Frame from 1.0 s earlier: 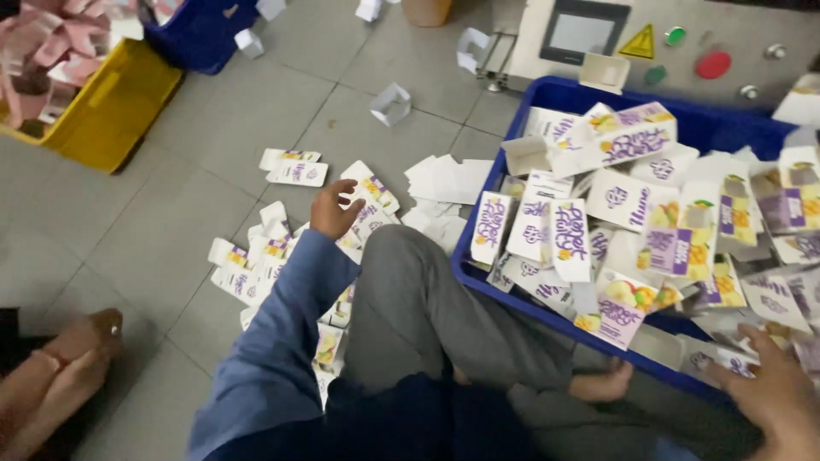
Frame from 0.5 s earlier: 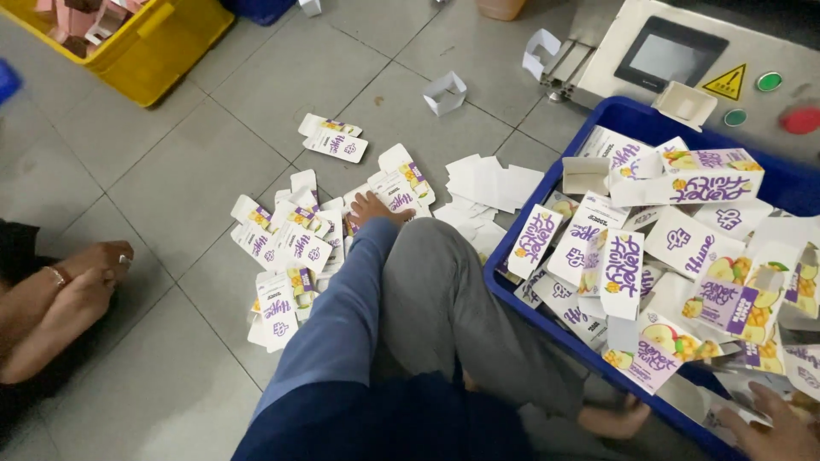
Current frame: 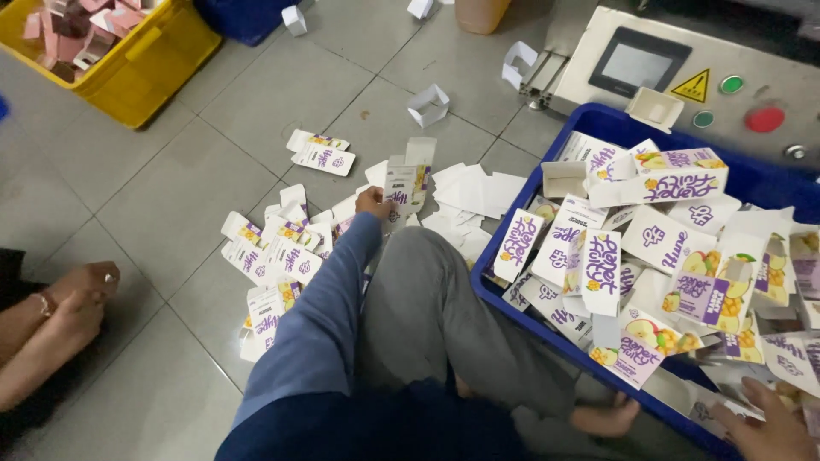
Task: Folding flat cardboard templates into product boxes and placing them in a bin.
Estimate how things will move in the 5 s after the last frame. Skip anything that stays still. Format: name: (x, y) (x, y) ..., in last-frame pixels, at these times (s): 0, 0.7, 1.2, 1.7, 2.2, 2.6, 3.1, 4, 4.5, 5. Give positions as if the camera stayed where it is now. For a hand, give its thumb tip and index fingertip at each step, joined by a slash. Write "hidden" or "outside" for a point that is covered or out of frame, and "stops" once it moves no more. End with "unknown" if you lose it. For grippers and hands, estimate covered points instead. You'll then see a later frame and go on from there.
white and purple fruit-print carton: (406, 181) (647, 315) (661, 334) (647, 381) (637, 393) (632, 385) (635, 379) (637, 372) (641, 381) hidden
left hand: (392, 209)/(382, 198) (619, 370)/(634, 333) (637, 371)/(648, 284) (614, 382)/(643, 332) (625, 370)/(647, 326) (626, 373)/(624, 296) (648, 420)/(631, 294) (653, 413)/(635, 288) (642, 419)/(636, 295) (618, 355)/(615, 283)
right hand: (713, 412)/(749, 386) (580, 350)/(734, 312) (637, 358)/(669, 321) (665, 375)/(682, 349) (663, 363)/(676, 373) (661, 359)/(688, 345) (683, 353)/(685, 335) (649, 378)/(670, 338) (646, 381)/(653, 342) outside

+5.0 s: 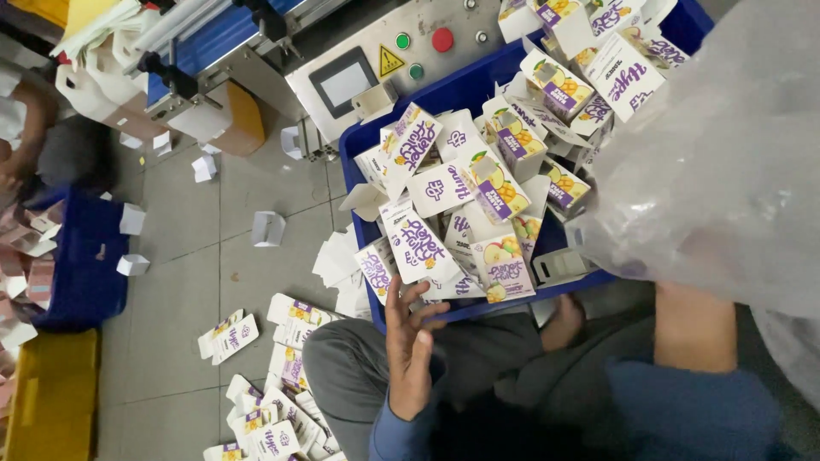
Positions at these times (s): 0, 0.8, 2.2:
left hand: (428, 330)/(397, 278) (316, 324)/(275, 323) (283, 332)/(278, 333)
right hand: (644, 191)/(624, 159) (622, 213)/(604, 202) (602, 209)/(588, 200)

